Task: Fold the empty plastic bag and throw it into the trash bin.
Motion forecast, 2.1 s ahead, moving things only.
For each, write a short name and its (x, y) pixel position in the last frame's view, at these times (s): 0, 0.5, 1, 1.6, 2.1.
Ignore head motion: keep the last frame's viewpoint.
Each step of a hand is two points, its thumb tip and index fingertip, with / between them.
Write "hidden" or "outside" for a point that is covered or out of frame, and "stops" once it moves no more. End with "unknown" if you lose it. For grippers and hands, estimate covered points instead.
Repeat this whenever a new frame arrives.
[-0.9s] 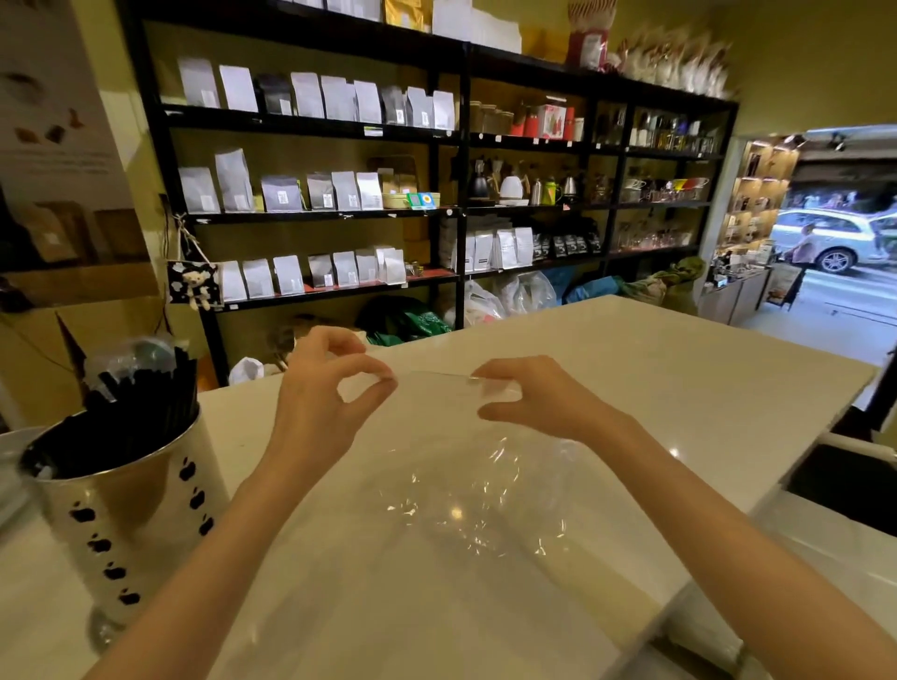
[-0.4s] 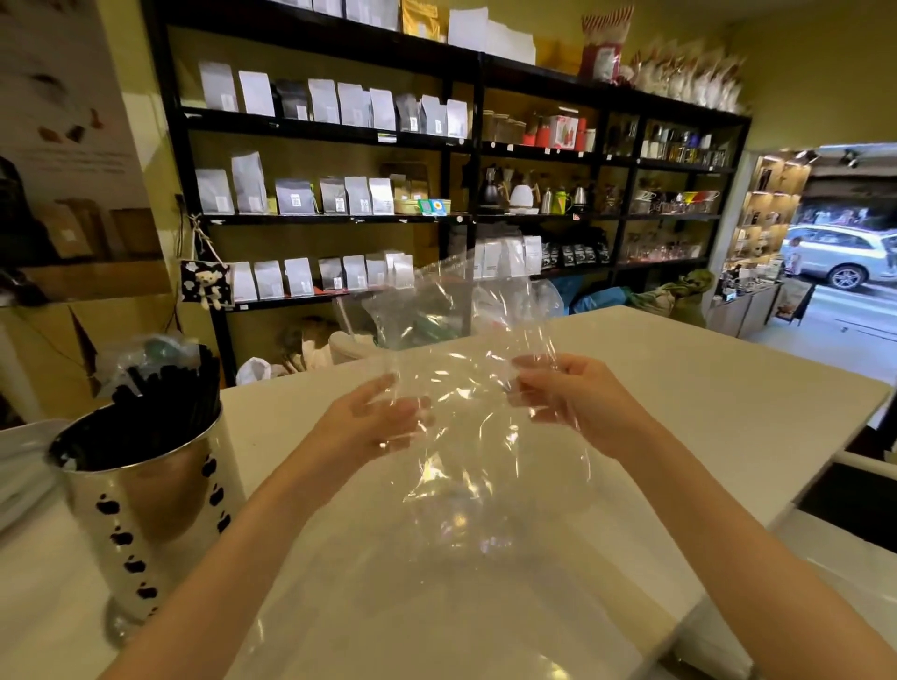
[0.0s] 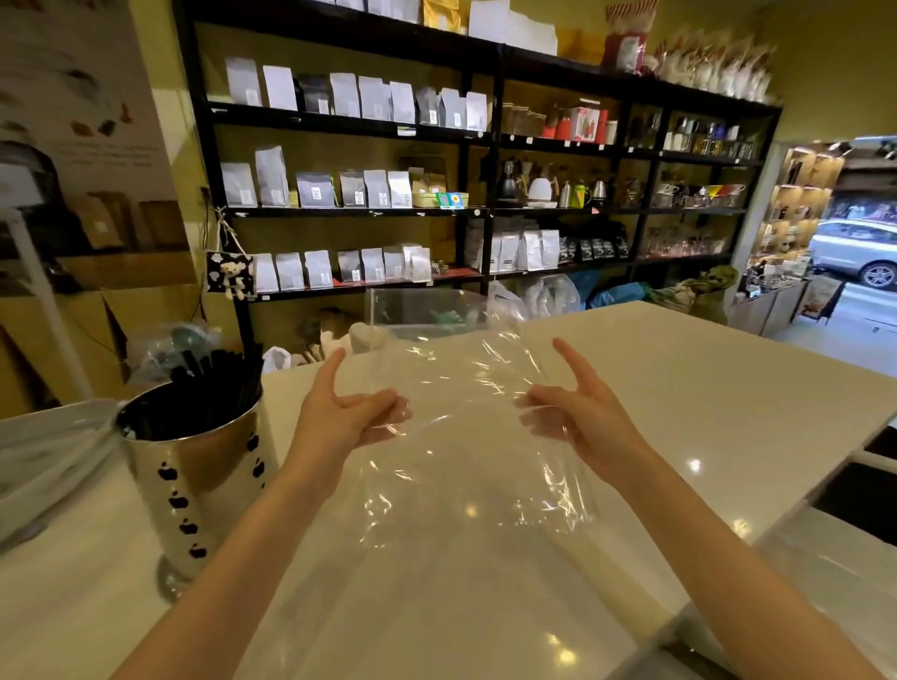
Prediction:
clear plastic bag: (465, 421) (410, 565) outside outside outside
left hand: (395, 391)/(348, 346) (336, 522)/(334, 470) outside outside outside
right hand: (531, 391)/(546, 342) (497, 516)/(488, 473) (456, 614)/(455, 650) outside outside

